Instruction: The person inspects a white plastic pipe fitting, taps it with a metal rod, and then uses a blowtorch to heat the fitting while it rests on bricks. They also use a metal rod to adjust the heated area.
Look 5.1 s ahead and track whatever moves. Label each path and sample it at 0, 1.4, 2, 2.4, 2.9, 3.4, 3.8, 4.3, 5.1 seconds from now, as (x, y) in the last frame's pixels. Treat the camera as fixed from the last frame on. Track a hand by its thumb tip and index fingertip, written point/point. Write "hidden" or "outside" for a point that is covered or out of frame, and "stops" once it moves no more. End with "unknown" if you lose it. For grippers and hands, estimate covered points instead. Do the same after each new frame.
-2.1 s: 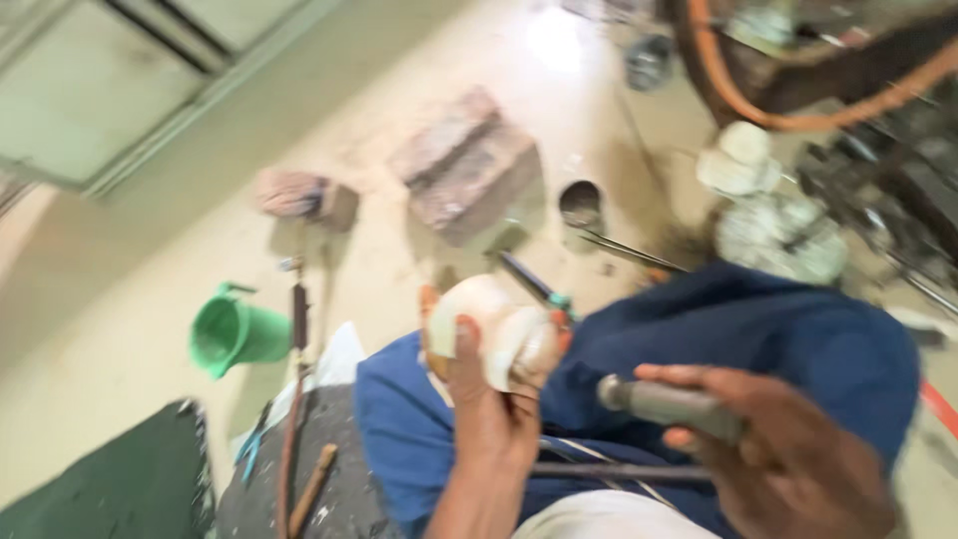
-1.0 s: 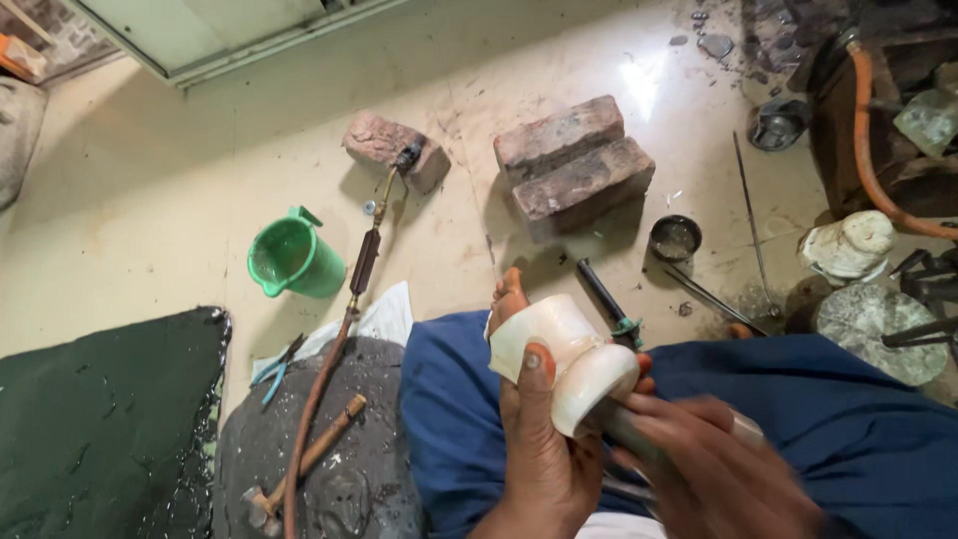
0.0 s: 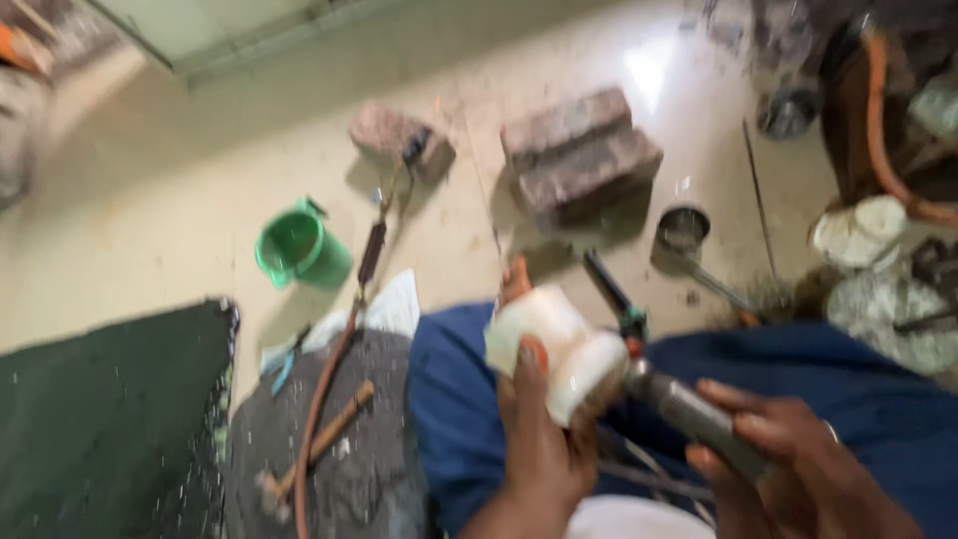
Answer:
white flared pipe fitting: (557, 352) (566, 367) (549, 359) (546, 358) (548, 363) (549, 373) (544, 376) (548, 376) (563, 417)
ball-tipped metal rod: (698, 419) (646, 414) (656, 425) (655, 428) (670, 450) (665, 454) (661, 461) (708, 471) (681, 471)
left hand: (524, 344)/(526, 290) (550, 348)/(521, 300) (529, 339)/(541, 315) (529, 349)/(543, 327) (509, 353)/(560, 328) (500, 371)/(577, 358) (492, 366)/(570, 355) (516, 367)/(559, 344) (553, 445)/(535, 337)
right hand: (700, 445)/(734, 412) (636, 436)/(657, 418) (643, 437)/(670, 414) (647, 435)/(677, 424) (677, 486)/(705, 448) (679, 487)/(711, 459) (669, 498)/(697, 465) (716, 502)/(739, 451) (672, 486)/(622, 432)

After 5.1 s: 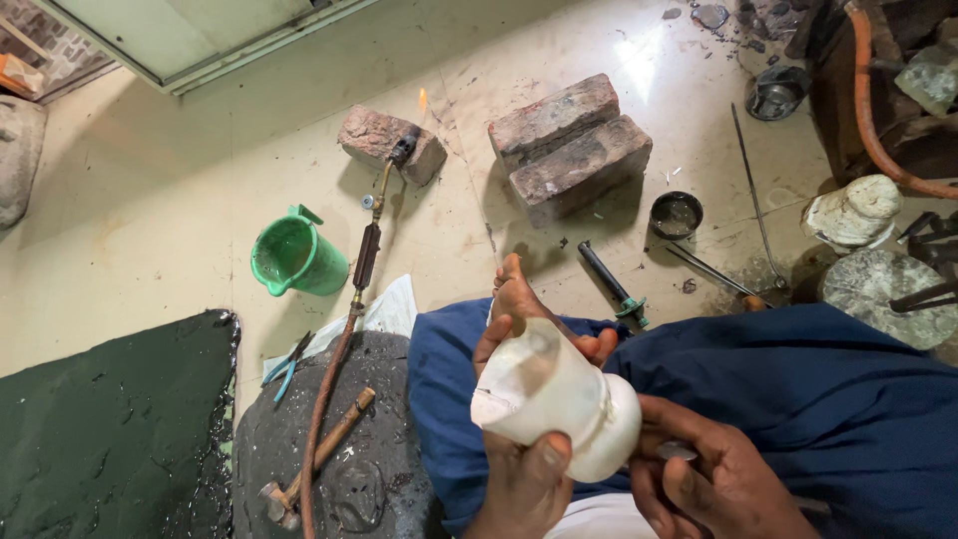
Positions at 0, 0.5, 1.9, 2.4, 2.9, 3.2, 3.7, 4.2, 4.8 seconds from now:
white flared pipe fitting: (557, 401) (580, 442) (585, 423) (592, 428) (579, 404) (578, 420) (560, 425) (554, 377) (463, 364)
ball-tipped metal rod: (677, 451) hidden (692, 427) (705, 427) (687, 437) (684, 419) (679, 386) (670, 375) (686, 477)
left hand: (544, 426)/(526, 324) (556, 436)/(565, 345) (595, 503)/(551, 381) (578, 506)/(553, 385) (541, 456)/(537, 374) (526, 397)/(573, 381) (494, 384)/(572, 362) (438, 393)/(522, 341) (385, 371)/(449, 300)
right hand: (668, 464)/(618, 415) (655, 467)/(609, 404) (641, 449)/(634, 366) (645, 443)/(648, 370) (627, 461)/(623, 384) (607, 433)/(600, 387) (621, 395)/(600, 362) (610, 369)/(604, 347) (674, 495)/(650, 458)

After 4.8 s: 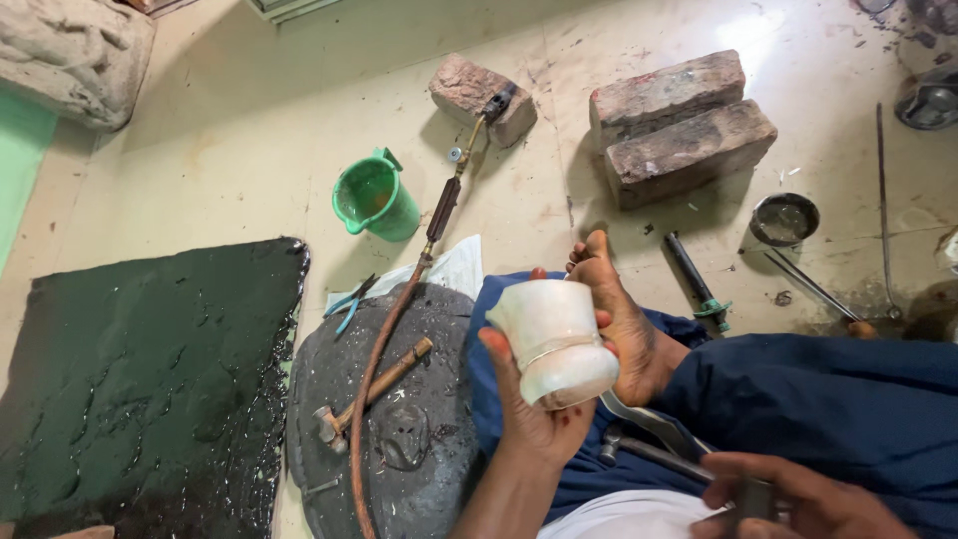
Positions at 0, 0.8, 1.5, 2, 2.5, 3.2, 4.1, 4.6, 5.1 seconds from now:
white flared pipe fitting: (554, 341) (579, 328) (570, 335) (587, 348) (578, 347) (573, 351) (580, 360) (586, 368) (579, 369)
ball-tipped metal rod: (754, 503) (731, 451) (650, 395) (668, 407) (684, 414) (712, 445) (677, 435) (685, 442) (705, 466)
left hand: (476, 333)/(546, 272) (507, 327)/(534, 284) (520, 330)/(520, 302) (536, 337)/(540, 310) (533, 334)/(535, 313) (513, 350)/(549, 314) (524, 361)/(537, 323) (587, 393)/(543, 337) (526, 376)/(529, 332)
right hand: (739, 519)/(713, 475) (696, 481)/(741, 429) (674, 450)/(687, 422) (670, 436)/(692, 410) (683, 446)/(705, 430) (702, 485)/(737, 448) (708, 497)/(699, 468) (737, 495)/(724, 453) (726, 511)/(719, 458)

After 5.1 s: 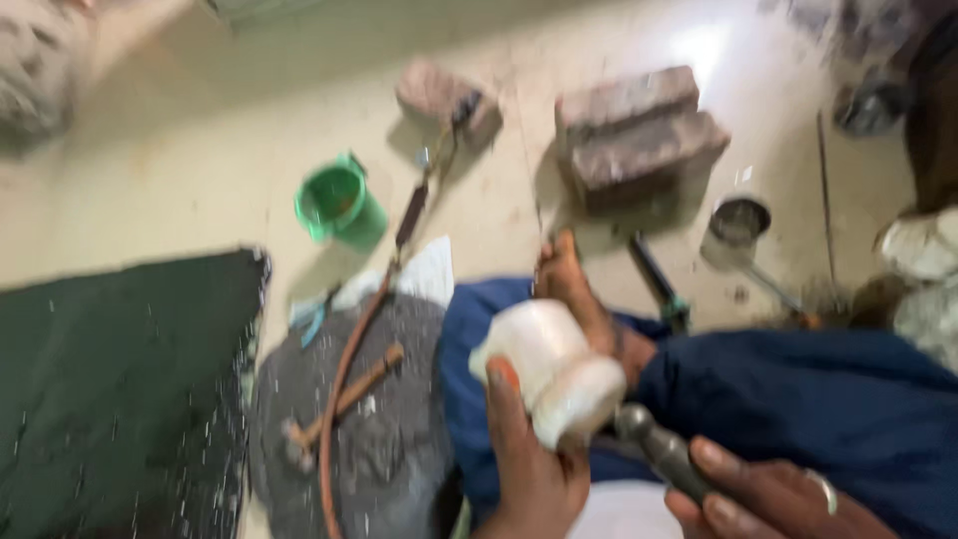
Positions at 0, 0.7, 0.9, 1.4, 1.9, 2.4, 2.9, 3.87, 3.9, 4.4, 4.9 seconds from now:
white flared pipe fitting: (549, 370) (548, 380) (554, 396) (634, 443) (696, 453) (717, 452) (688, 447) (689, 479) (689, 479) (668, 469) (660, 463)
ball-tipped metal rod: (672, 460) (808, 459) (844, 436) (771, 500) hidden hidden hidden hidden hidden (740, 537) (737, 536)
left hand: (497, 379)/(499, 335) (578, 413)/(478, 355) (458, 395)/(515, 302) (681, 504)/(530, 346) (708, 519)/(623, 438) outside/(636, 379) outside/(634, 400) outside/(655, 406) outside/(656, 407) outside/(658, 406) (683, 529)/(628, 391)
right hand: (693, 502)/(684, 450) (818, 429)/(792, 398) (909, 396)/(861, 366) (744, 479)/(695, 417) (713, 506)/(718, 384) (723, 452)/(724, 360) (714, 465)/(707, 378) (760, 478)/(674, 420) (760, 477)/(674, 421) (711, 502)/(669, 428) (724, 457)/(668, 438)

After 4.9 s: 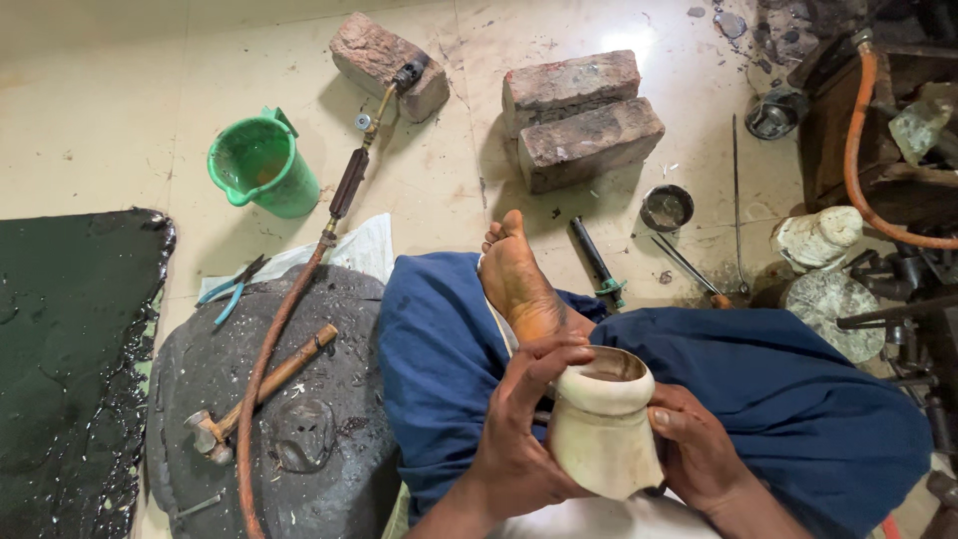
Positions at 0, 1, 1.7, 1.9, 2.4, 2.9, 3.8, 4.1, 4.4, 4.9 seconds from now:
white flared pipe fitting: (605, 422) (596, 426) (601, 430) (599, 426) (599, 436) (608, 436) (612, 436) (609, 432) (580, 422) (573, 422)
ball-tipped metal rod: (668, 483) (661, 481) (682, 459) (688, 453) (704, 437) (724, 452) (715, 443) (724, 441) (702, 461) hidden
left hand: (628, 479)/(587, 351) (642, 521)/(568, 344) (653, 512)/(580, 363) (653, 522)/(557, 349) (608, 518)/(556, 354) outside/(571, 353) outside/(565, 349) (600, 518)/(568, 353) (538, 445)/(567, 339) (534, 421)/(574, 324)
right hand: (658, 415)/(606, 402) (647, 428)/(623, 365) (648, 433)/(621, 366) (647, 425)/(618, 365) (655, 444)/(646, 376) (655, 467)/(657, 386) (670, 444)/(653, 378) (664, 460)/(659, 380) (647, 503)/(628, 420) (624, 468)/(630, 418)

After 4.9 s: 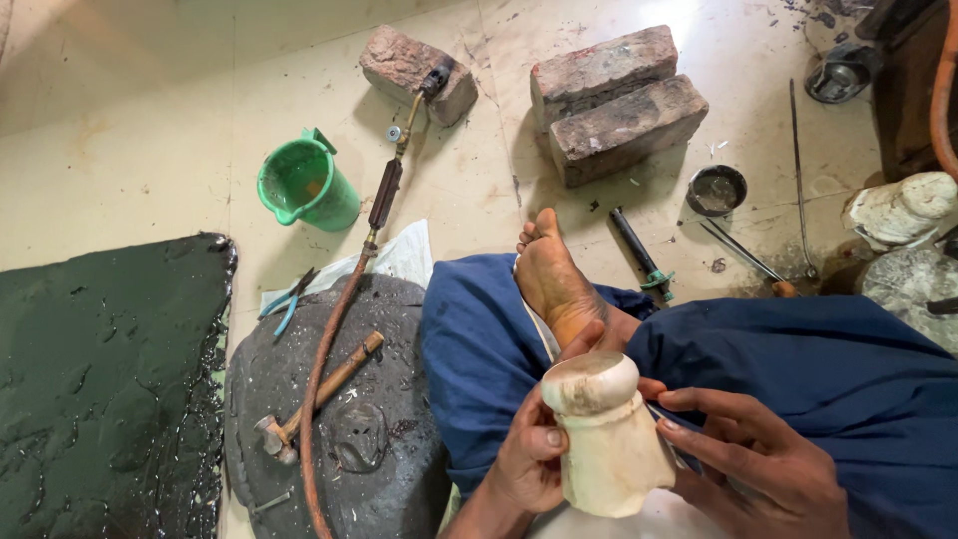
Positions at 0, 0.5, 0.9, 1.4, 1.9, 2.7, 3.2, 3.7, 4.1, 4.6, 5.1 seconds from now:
white flared pipe fitting: (605, 431) (610, 426) (626, 422) (595, 360) (637, 379) (637, 388) (649, 393) (654, 400) (661, 391) (645, 329) (638, 249)
ball-tipped metal rod: hidden hidden hidden (720, 427) (745, 423) (737, 476) (754, 480) (774, 468) (799, 446) (771, 367) (757, 303)
left hand: (557, 433)/(602, 327) (556, 429)/(584, 321) (593, 404)/(606, 359) (554, 373)/(560, 329) (595, 399)/(597, 379) (596, 389)/(602, 371) (611, 414)/(591, 344) (630, 458)/(612, 367) (629, 454)/(606, 361) (626, 386)/(608, 291) (630, 296)/(596, 204)
right hand: (666, 479)/(668, 426) (667, 472)/(660, 439) (684, 447)/(677, 417) (681, 400)/(668, 385) (698, 408)/(684, 390) (700, 398)/(682, 386) (721, 403)/(703, 385) (731, 432)/(717, 404) (737, 427)/(730, 398) (716, 358)/(707, 334) (721, 292)/(709, 269)

